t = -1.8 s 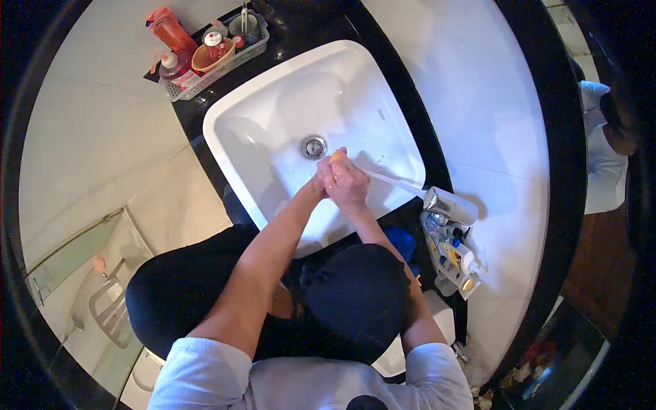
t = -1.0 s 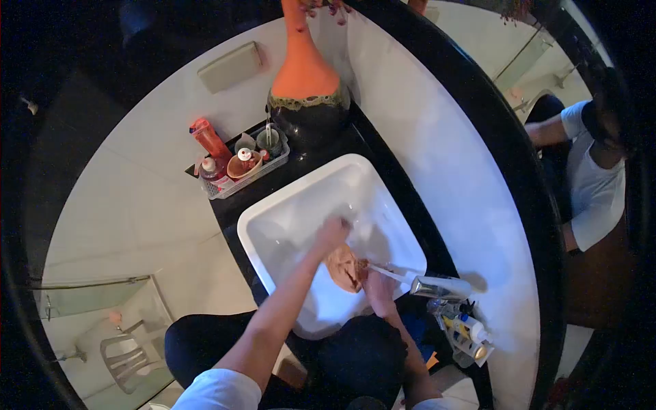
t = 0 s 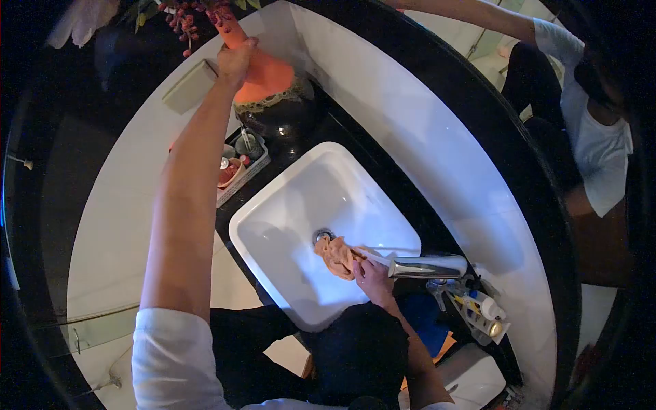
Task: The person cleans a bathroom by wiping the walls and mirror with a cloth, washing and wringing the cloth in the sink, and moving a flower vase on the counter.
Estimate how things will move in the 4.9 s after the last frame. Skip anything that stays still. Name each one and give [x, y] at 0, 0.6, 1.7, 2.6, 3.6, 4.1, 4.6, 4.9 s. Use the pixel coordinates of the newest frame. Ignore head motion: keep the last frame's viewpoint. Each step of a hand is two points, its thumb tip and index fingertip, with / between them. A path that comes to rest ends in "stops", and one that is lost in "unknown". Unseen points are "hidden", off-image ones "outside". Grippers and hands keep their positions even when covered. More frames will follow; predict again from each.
orange and black vase with flowers: [266, 82] [266, 85] [274, 95] [274, 100] [285, 117] [275, 110] [266, 107] [267, 106]
left hand: [257, 36]/[250, 39] [256, 43]/[248, 44] [267, 54]/[258, 54] [256, 62]/[249, 60] [264, 63]/[256, 62] [255, 61]/[248, 60] [239, 67]/[238, 71] [242, 59]/[242, 63]

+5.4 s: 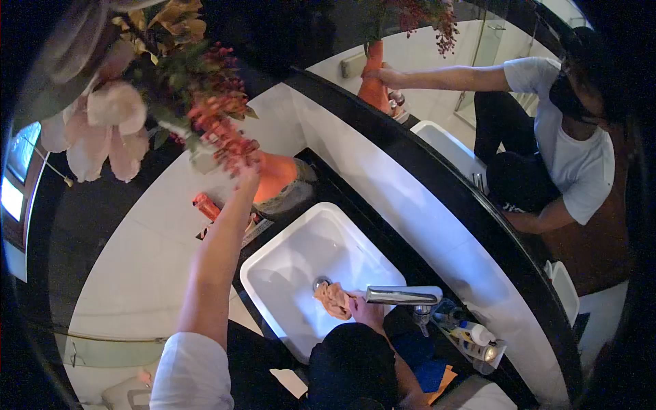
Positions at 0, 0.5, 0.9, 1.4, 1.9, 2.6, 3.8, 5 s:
orange and black vase with flowers: [275, 177] [260, 172] [260, 170] [261, 168] [267, 167] [256, 172] [265, 176] [268, 173]
left hand: [247, 144]/[250, 140] [234, 132]/[228, 137] [238, 133]/[222, 147] [250, 139]/[231, 136] [256, 134]/[236, 130] [243, 139]/[222, 135] [249, 136]/[241, 137] [256, 141]/[246, 132]

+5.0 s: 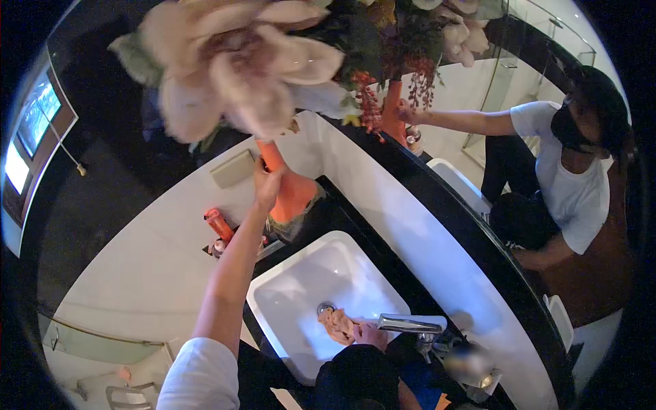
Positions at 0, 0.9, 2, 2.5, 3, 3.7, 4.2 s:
left hand: [285, 164]/[275, 154] [287, 150]/[283, 143] [281, 151]/[282, 142] [274, 160]/[284, 148] [290, 152]/[283, 143] [273, 141]/[262, 134] [276, 148]/[271, 146]

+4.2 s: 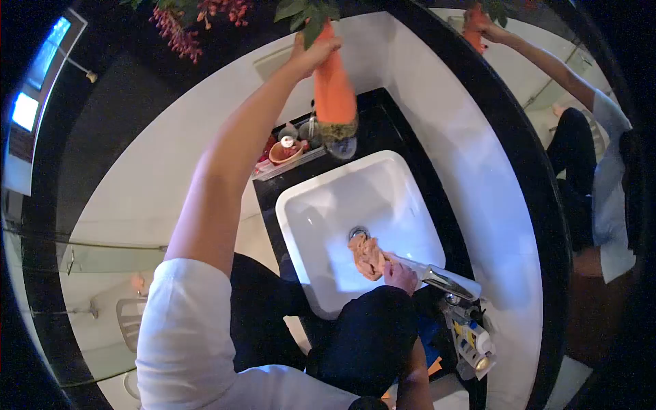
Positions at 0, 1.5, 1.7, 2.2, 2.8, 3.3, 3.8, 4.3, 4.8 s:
peach cleaning cloth: [368, 256] [404, 246] [402, 246] [382, 256] [387, 252] [385, 262] [373, 260] stops
left hand: [340, 43]/[333, 40] [412, 231]/[419, 242] [400, 230]/[407, 237] [388, 238]/[397, 251] [393, 246]/[403, 254] [386, 246]/[392, 256] [373, 245]/[377, 254] [367, 244]/[369, 253] [375, 250]/[378, 256]
right hand: [388, 264]/[393, 271] [406, 245]/[406, 247] [382, 248]/[389, 248] [380, 257]/[390, 250] [389, 251]/[395, 248] [402, 257]/[408, 244] [417, 284]/[421, 271] [445, 316]/[455, 309] [467, 303]/[478, 304]

